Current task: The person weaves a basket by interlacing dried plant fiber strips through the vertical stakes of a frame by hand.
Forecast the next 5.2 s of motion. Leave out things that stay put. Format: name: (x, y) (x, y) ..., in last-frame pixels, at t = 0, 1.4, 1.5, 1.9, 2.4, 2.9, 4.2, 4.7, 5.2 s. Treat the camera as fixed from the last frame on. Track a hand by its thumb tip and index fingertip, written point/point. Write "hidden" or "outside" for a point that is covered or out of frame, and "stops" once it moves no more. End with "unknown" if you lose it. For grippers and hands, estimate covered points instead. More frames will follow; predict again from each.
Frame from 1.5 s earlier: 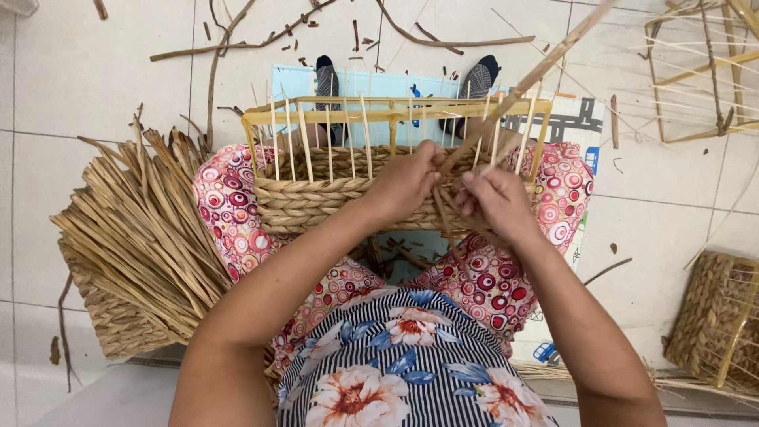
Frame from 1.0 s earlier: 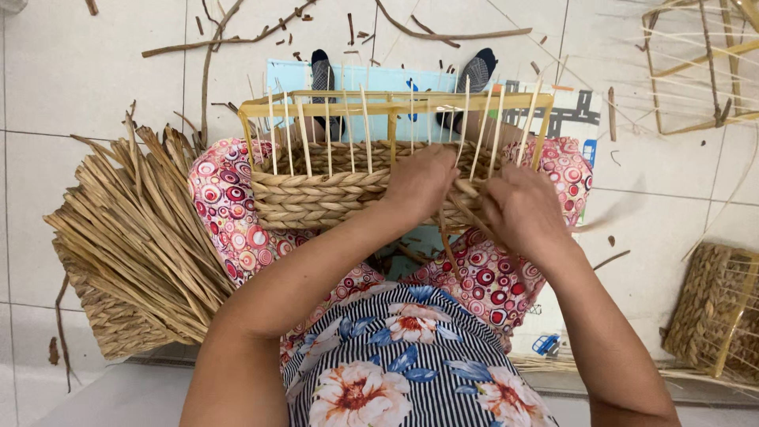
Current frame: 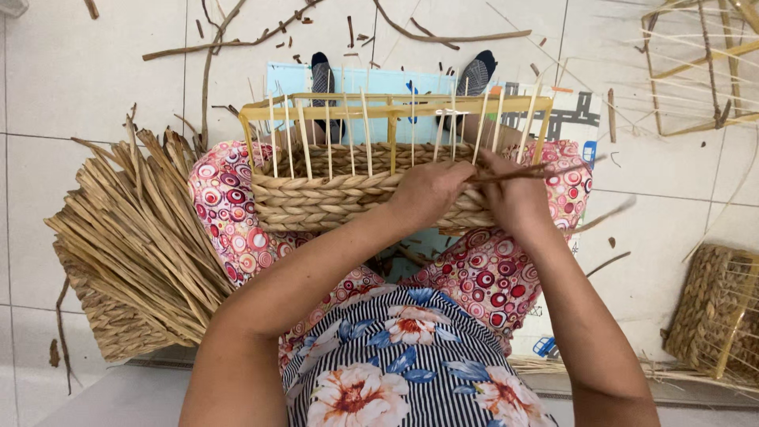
partly woven basket on a yellow frame: (391, 168) (414, 157) (415, 158) (403, 162) (402, 166) (394, 167) (398, 173) stops
long dried fiber strip: hidden (121, 222) (135, 225) (118, 217) (121, 206) (120, 209) (551, 219) (629, 231) (613, 217)
left hand: (473, 179)/(471, 177) (156, 238)/(160, 238) (178, 247)/(175, 250) (170, 253)/(163, 252) (177, 241)/(174, 241) (183, 234)/(179, 241) (441, 209)/(441, 205) (478, 186)/(477, 180) (479, 182)/(474, 171)
right hand: (481, 175)/(478, 158) (496, 186)/(503, 177) (485, 190)/(496, 179) (468, 190)/(491, 168) (446, 205)/(460, 183) (422, 215)/(428, 190) (644, 218)/(677, 181) (520, 199)/(522, 187) (487, 196)/(490, 189)

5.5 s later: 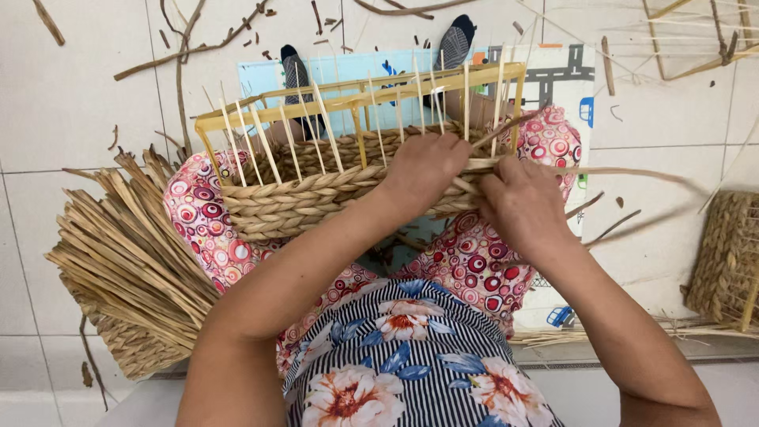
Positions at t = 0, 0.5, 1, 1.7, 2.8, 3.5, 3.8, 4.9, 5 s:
long dried fiber strip: (593, 171) (600, 197) (545, 216) (636, 184) (643, 226) (542, 216) (539, 205) (538, 175) (536, 177)
left hand: (459, 158)/(462, 144) (462, 159)/(454, 157) (466, 155)/(465, 156) (481, 159)/(483, 151) (486, 153)/(486, 137) (493, 143)/(484, 153) (491, 144)/(487, 127) (501, 149)/(501, 153) (507, 145)/(504, 151)
right hand: (479, 198)/(488, 192) (478, 146)/(472, 128) (524, 153)/(516, 126) (515, 157)/(514, 147) (503, 172)/(496, 158) (512, 165)/(517, 167) (509, 181)/(520, 164) (536, 132)/(539, 133) (560, 135)/(563, 135)

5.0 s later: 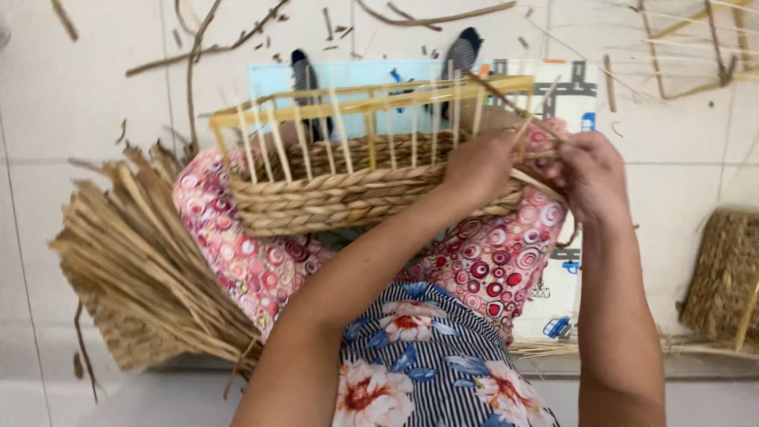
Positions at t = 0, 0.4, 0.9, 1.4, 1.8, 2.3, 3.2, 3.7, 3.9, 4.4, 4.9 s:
partly woven basket on a yellow frame: (374, 159) (422, 156) (388, 165) (388, 165) (388, 165) (379, 160) (370, 156) stops
long dried fiber strip: (540, 186) (552, 188) (552, 188) (552, 188) hidden hidden (545, 181) (535, 182) (531, 178) (656, 236) (640, 183)
long dried fiber strip: hidden hidden (140, 252) (237, 219) (373, 194) (559, 180) (646, 186) (660, 217) (659, 209) (614, 224) hidden
left hand: (513, 154)/(510, 160) (442, 159)/(444, 128) (173, 264)/(163, 269) (271, 235)/(272, 232) (240, 198)/(240, 190) (502, 176)/(508, 164) (496, 161)/(504, 149) (500, 163)/(507, 149) (492, 159)/(502, 146) (512, 156)/(520, 142) (515, 157)/(527, 145)
right hand: (564, 146)/(567, 146) (620, 149)/(623, 152) (543, 159)/(589, 138) (310, 276)/(297, 243) (517, 193)/(513, 193) (567, 182)/(573, 149) (530, 162)/(528, 151) (537, 166)/(538, 158) (535, 162)/(533, 155) (535, 171)/(548, 177) (544, 180)/(546, 172)

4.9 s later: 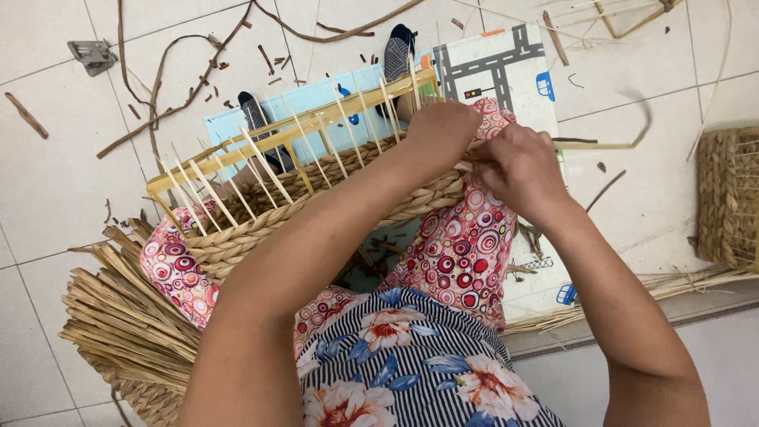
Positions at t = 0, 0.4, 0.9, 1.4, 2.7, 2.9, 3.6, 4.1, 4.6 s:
partly woven basket on a yellow frame: (313, 178) (312, 173) (314, 174) (313, 178) (346, 195) (353, 186) (369, 175) (366, 181) (360, 178)
long dried fiber strip: (581, 146) (556, 143) (579, 151) (595, 137) (343, 196) (348, 196) (339, 171) (383, 230) (370, 236)
long dried fiber strip: hidden hidden hidden hidden (400, 344) (390, 328) (386, 341) (383, 340) (374, 345)
left hand: (453, 148)/(463, 134) (457, 132)/(458, 129) (448, 155)/(452, 147) (460, 143)/(467, 141) (271, 255)/(272, 244) (271, 235)/(269, 229) (295, 235)/(287, 228) (293, 235)/(296, 227) (289, 226)/(281, 211)
right hand: (483, 167)/(482, 158) (455, 177)/(470, 165) (470, 148)/(481, 136) (485, 143)/(487, 129) (406, 185)/(410, 163) (412, 192)/(417, 168) (304, 214)/(296, 199) (321, 230)/(313, 211) (319, 237)/(318, 218)

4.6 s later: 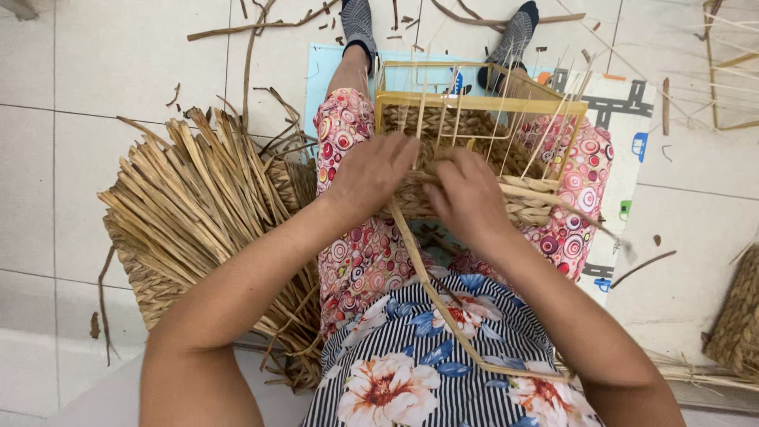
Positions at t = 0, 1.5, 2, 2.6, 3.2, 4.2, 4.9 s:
long dried fiber strip: (534, 196) (557, 197) (551, 221) (538, 225) (548, 222) hidden hidden
long dried fiber strip: (441, 308) (470, 253) (438, 203) (499, 176) (521, 181) (505, 173) (557, 226)
left hand: (399, 168)/(400, 150) (412, 171)/(410, 169) (424, 173)/(426, 165) (424, 173)/(420, 170) (428, 164)/(425, 158) (436, 174)/(433, 167) (429, 177)/(440, 169)
right hand: (427, 189)/(433, 170) (447, 184)/(445, 156) (441, 224)/(449, 206) (435, 167)/(429, 164) (462, 194)/(466, 187) (449, 187)/(447, 179) (474, 180)/(480, 154)

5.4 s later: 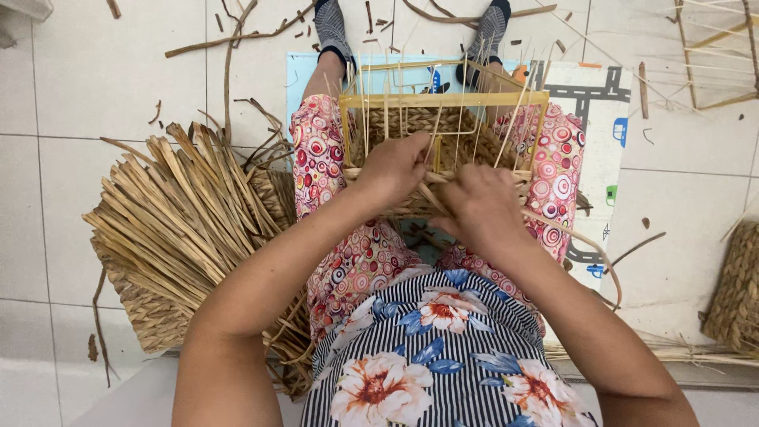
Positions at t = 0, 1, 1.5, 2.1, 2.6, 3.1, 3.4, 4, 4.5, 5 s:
partly woven basket on a yellow frame: (440, 144) (441, 142) (446, 143) (444, 147) (443, 147) (446, 150) (441, 147) (438, 144) (432, 144) (423, 143)
long dried fiber strip: (551, 223) (453, 75) (430, 79) (333, 118) (351, 158) (534, 180) (584, 182) (562, 180) (547, 193) (535, 192)
left hand: (426, 166)/(426, 157) (427, 170)/(426, 156) (436, 170)/(433, 155) (434, 165)/(436, 143) (433, 166)/(427, 158) (435, 163)/(436, 150) (444, 169)/(453, 162) (449, 174)/(446, 163) (448, 173)/(444, 167) (448, 168)/(447, 158)
right hand: (441, 210)/(451, 193) (446, 151)/(451, 144) (458, 161)/(466, 154) (449, 166)/(461, 155) (463, 162)/(476, 143) (590, 181)/(599, 177) (513, 217)/(522, 200) (471, 170)/(459, 172) (486, 180)/(480, 168) (470, 178)/(478, 175)

